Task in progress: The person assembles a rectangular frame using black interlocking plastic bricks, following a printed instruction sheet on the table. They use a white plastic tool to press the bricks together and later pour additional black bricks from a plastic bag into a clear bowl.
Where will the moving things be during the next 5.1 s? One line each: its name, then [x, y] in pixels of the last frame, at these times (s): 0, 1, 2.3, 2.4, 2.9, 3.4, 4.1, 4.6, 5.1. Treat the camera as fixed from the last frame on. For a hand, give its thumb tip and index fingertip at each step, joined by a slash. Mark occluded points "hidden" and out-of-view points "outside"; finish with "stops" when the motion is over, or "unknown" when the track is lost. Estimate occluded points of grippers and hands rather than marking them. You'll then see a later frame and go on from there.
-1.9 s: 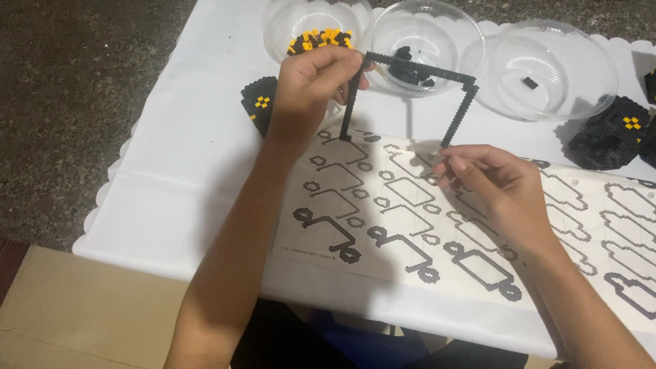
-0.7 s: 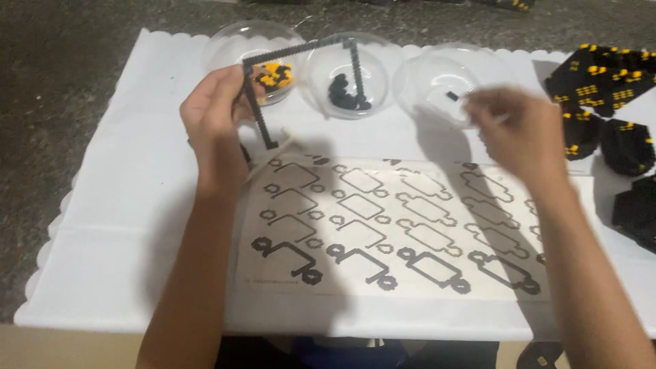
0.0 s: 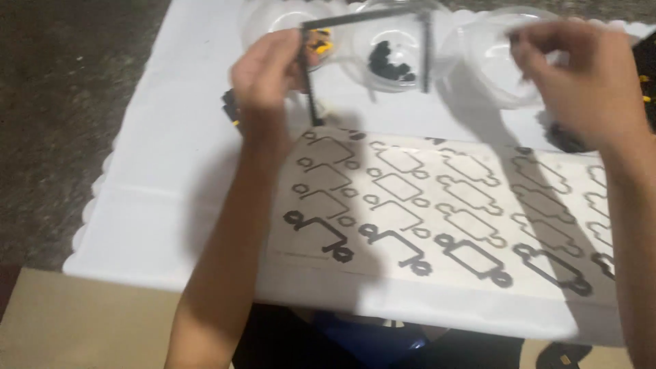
black U-shaped brick frame: [364, 16] [415, 55] [390, 68] [384, 69] [382, 73] [379, 74] [362, 89] stops
small black brick: [515, 43] [446, 137] [421, 149] [418, 150] [413, 154] [409, 157] stops
left hand: [292, 37]/[310, 45] [351, 59]/[366, 69] [409, 108]/[419, 100] [414, 111]/[424, 105] [412, 125]/[423, 116] [411, 125]/[420, 120] [411, 115]/[419, 112] [410, 114]/[417, 113] [412, 125]/[420, 115]
right hand: [509, 57]/[507, 53] [450, 135]/[443, 134] [424, 144]/[418, 145] [422, 145]/[415, 148] [417, 150]/[409, 154] [414, 154]/[408, 154] [413, 159]/[402, 160] [413, 159]/[400, 158] [411, 155]/[399, 153]

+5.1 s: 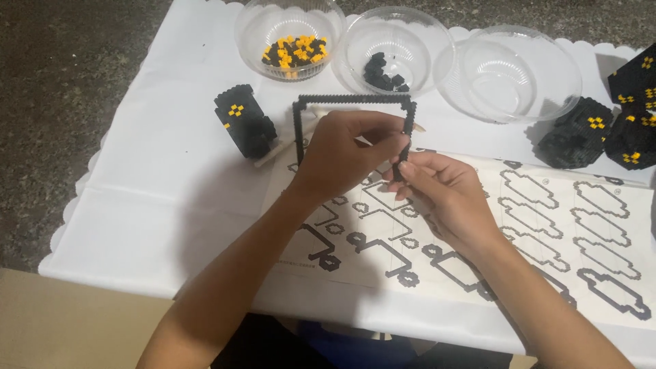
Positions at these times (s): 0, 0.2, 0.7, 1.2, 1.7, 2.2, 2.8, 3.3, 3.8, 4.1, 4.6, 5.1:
black U-shaped brick frame: [355, 98] [354, 97] [350, 99] [353, 99] [349, 90] [352, 94] [352, 95] [350, 95] [352, 96] [353, 97] [356, 100] [414, 122]
small black brick: [398, 171] [396, 171] [394, 173] [396, 171] [403, 158] [405, 158] [403, 160] [403, 161] [406, 160] [407, 160] [408, 163] hidden
left hand: [399, 137]/[407, 127] [398, 141]/[406, 128] [395, 144]/[402, 134] [392, 141]/[400, 128] [398, 136]/[408, 121] [408, 138]/[411, 127] [405, 141]/[406, 129] [404, 141]/[404, 128] [404, 141]/[405, 127] [405, 144]/[404, 129] [411, 149]/[405, 133] [413, 182]/[410, 190]
right hand: [399, 167]/[387, 164] [400, 168]/[387, 162] [399, 170]/[385, 162] [400, 169]/[386, 161] [404, 171]/[396, 151] [406, 174]/[404, 158] [403, 175]/[403, 160] [403, 173]/[404, 159] [404, 174]/[404, 160] [406, 174]/[404, 161] [404, 172]/[400, 164] [436, 151]/[449, 132]

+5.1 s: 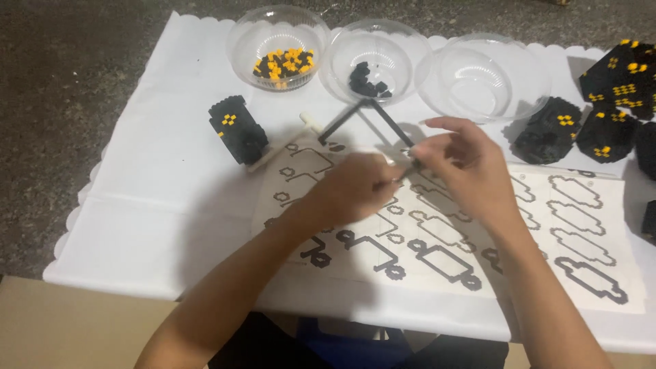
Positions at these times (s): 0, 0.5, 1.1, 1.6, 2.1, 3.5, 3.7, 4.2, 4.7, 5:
black U-shaped brick frame: [392, 125] [413, 170] [416, 170] [427, 172] [429, 172] [427, 173] [425, 172] [418, 180] [421, 166] [410, 180]
white plastic mallet tool: [282, 150] [306, 134] [408, 241] [408, 245] [407, 239] [353, 123] [367, 132] [371, 127] [342, 112] [322, 104]
left hand: [394, 181]/[392, 189] [297, 155]/[291, 145] [346, 225]/[365, 203] [349, 239]/[352, 221] [342, 251]/[352, 230] [322, 129]/[319, 124] [348, 125]/[343, 117] [344, 129]/[342, 123] [322, 116]/[324, 116] [306, 110]/[311, 105]
right hand: [411, 151]/[424, 133] [412, 189]/[417, 163] [401, 224]/[394, 212] [396, 234]/[384, 210] [397, 233]/[392, 213] [400, 235]/[380, 204] [405, 233]/[385, 202] [414, 188]/[419, 163] [422, 178]/[419, 151] [417, 179]/[413, 156]

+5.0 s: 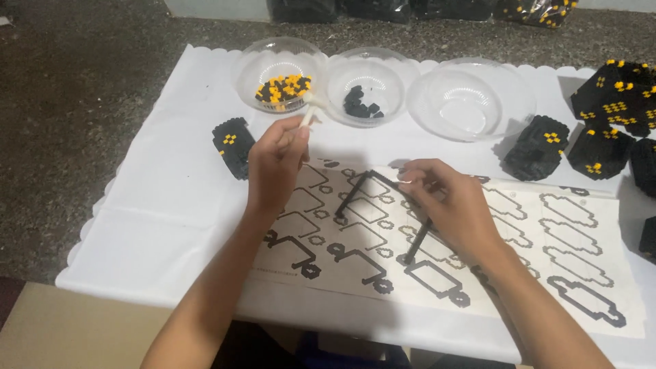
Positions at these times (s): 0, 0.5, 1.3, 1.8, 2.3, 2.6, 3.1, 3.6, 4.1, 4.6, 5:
black U-shaped brick frame: [400, 192] [381, 196] [365, 181] [360, 180] [362, 181] [361, 181] [393, 207] [362, 181] [357, 181] [391, 208] [353, 183]
white plastic mallet tool: [305, 119] [298, 105] [371, 199] [377, 215] [383, 201] [381, 205] [379, 180] [381, 205] [373, 216] [367, 179] [336, 138]
left hand: [300, 126]/[307, 121] [285, 121]/[298, 105] [356, 195]/[367, 189] [366, 207]/[373, 206] [366, 204]/[374, 202] [363, 199]/[372, 198] [359, 187]/[368, 179] [364, 201]/[374, 196] [363, 207]/[371, 206] [352, 180]/[360, 175] [320, 143]/[328, 141]
right hand: [406, 190]/[402, 169] [397, 206]/[388, 185] [401, 236]/[388, 170] [397, 240]/[389, 171] [396, 240]/[388, 171] [397, 241]/[389, 170] [390, 244]/[382, 169] [394, 242]/[392, 166] [395, 242]/[389, 168] [390, 242]/[387, 162] [387, 248]/[390, 162]

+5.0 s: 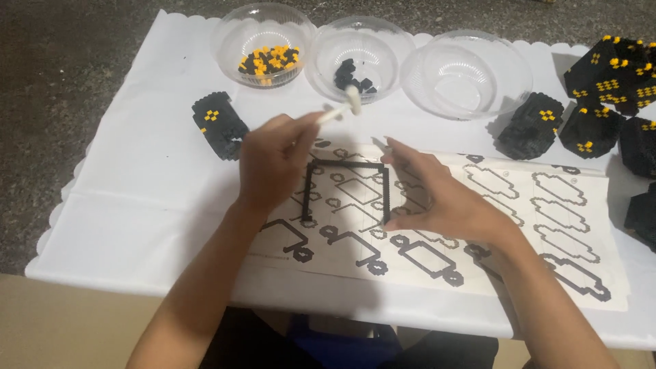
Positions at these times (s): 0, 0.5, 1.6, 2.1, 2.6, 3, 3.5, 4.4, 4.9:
black U-shaped brick frame: [347, 164] [344, 165] [389, 118] [395, 114] [402, 109] [402, 111] [405, 109] [431, 87] [391, 109]
white plastic mallet tool: [330, 116] [303, 101] [300, 108] [287, 102] [270, 100] [274, 108] [280, 117] [306, 161] [300, 163]
left hand: [313, 121]/[321, 119] [290, 109]/[295, 100] [288, 110]/[292, 101] [275, 111]/[283, 103] [266, 108]/[272, 96] [261, 105]/[266, 108] [269, 111]/[271, 120] [300, 154]/[290, 157] [331, 142]/[335, 128]
right hand: [383, 231]/[386, 142] [378, 229]/[381, 142] [428, 152]/[431, 135] [431, 147]/[433, 131] [439, 144]/[445, 131] [441, 145]/[445, 131] [443, 144]/[447, 129] [458, 132]/[465, 122] [434, 146]/[434, 127]

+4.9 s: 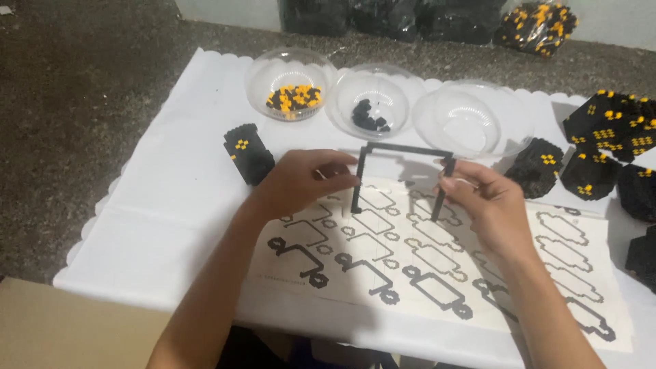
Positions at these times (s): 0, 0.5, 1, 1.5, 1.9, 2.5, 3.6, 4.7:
black U-shaped brick frame: [408, 149] [393, 144] [395, 149] [397, 146] [401, 141] [409, 135] [437, 113] [449, 110]
left hand: [354, 175]/[356, 163] [345, 173]/[351, 169] [310, 110]/[311, 121] [285, 113]/[297, 108] [292, 89]/[313, 92] [299, 103]/[306, 91] [422, 185]/[423, 177] [428, 186]/[430, 184]
right hand: [445, 183]/[446, 166] [434, 191]/[432, 178] [432, 190]/[428, 183] [434, 186]/[432, 180] [437, 183]/[433, 179] [441, 182]/[437, 176] [446, 174]/[442, 165] [449, 175]/[445, 171]

